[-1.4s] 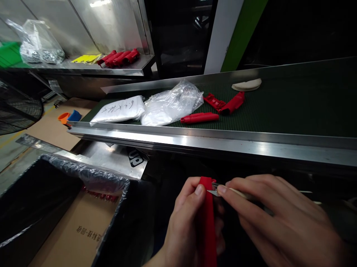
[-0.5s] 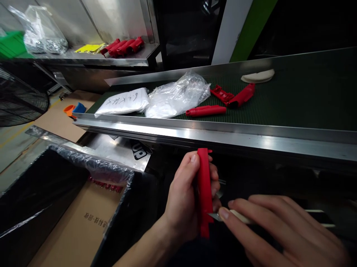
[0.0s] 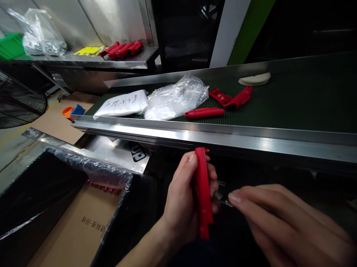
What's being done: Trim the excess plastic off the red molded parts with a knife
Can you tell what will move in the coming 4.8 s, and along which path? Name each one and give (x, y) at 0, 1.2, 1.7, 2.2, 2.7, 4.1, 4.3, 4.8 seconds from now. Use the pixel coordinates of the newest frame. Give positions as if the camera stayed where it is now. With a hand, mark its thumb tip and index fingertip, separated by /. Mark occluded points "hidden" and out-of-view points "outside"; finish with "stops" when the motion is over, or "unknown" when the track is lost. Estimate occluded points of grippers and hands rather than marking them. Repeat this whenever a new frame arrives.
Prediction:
red molded plastic part: (203, 193) (209, 212) (213, 214) (218, 219) (237, 235) (239, 261) (211, 244) (203, 226)
cream-handled trimming knife: hidden (241, 176) (254, 179) (244, 187) (244, 167) (279, 173) (270, 176) (253, 186)
left hand: (196, 154)/(209, 161) (235, 192)/(215, 190) (241, 203)/(219, 197) (241, 211)/(228, 200) (259, 253)/(237, 221) (239, 212)/outside (221, 195)/(264, 245) (204, 176)/(238, 195)

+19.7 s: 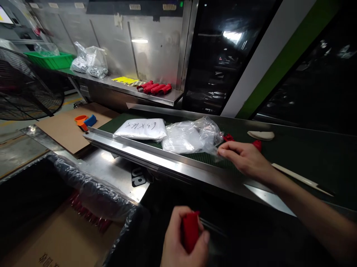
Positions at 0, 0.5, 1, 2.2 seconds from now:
red molded plastic part: (191, 231) (198, 241) (209, 245) (266, 266)
small clear plastic bag: (212, 151) (218, 232) (228, 240) (227, 242)
left hand: (206, 228)/(196, 220) (214, 228)/(204, 224) (227, 238)/(212, 226) (214, 226)/(214, 228)
right hand: (218, 150)/(218, 158) (224, 233)/(220, 236) (229, 252)/(227, 245) outside

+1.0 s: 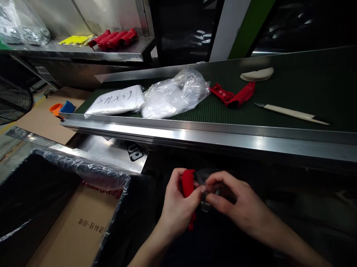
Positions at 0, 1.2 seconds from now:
red molded plastic part: (189, 194) (241, 199)
left hand: (205, 185)/(192, 179) (197, 179)/(198, 180)
right hand: (206, 196)/(207, 191) (270, 228)/(266, 213)

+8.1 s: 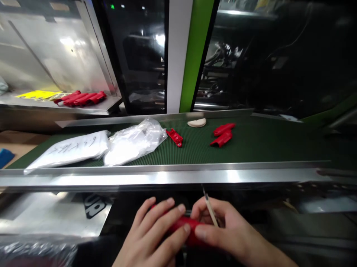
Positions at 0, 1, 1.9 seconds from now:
red molded plastic part: (187, 230) outside outside
cream-handled trimming knife: (211, 210) (182, 229) (185, 233)
left hand: (168, 236)/(188, 225) (166, 245)/(176, 242) (165, 257)/(177, 254)
right hand: (196, 232)/(194, 225) (200, 240)/(179, 227) (204, 243)/(183, 234)

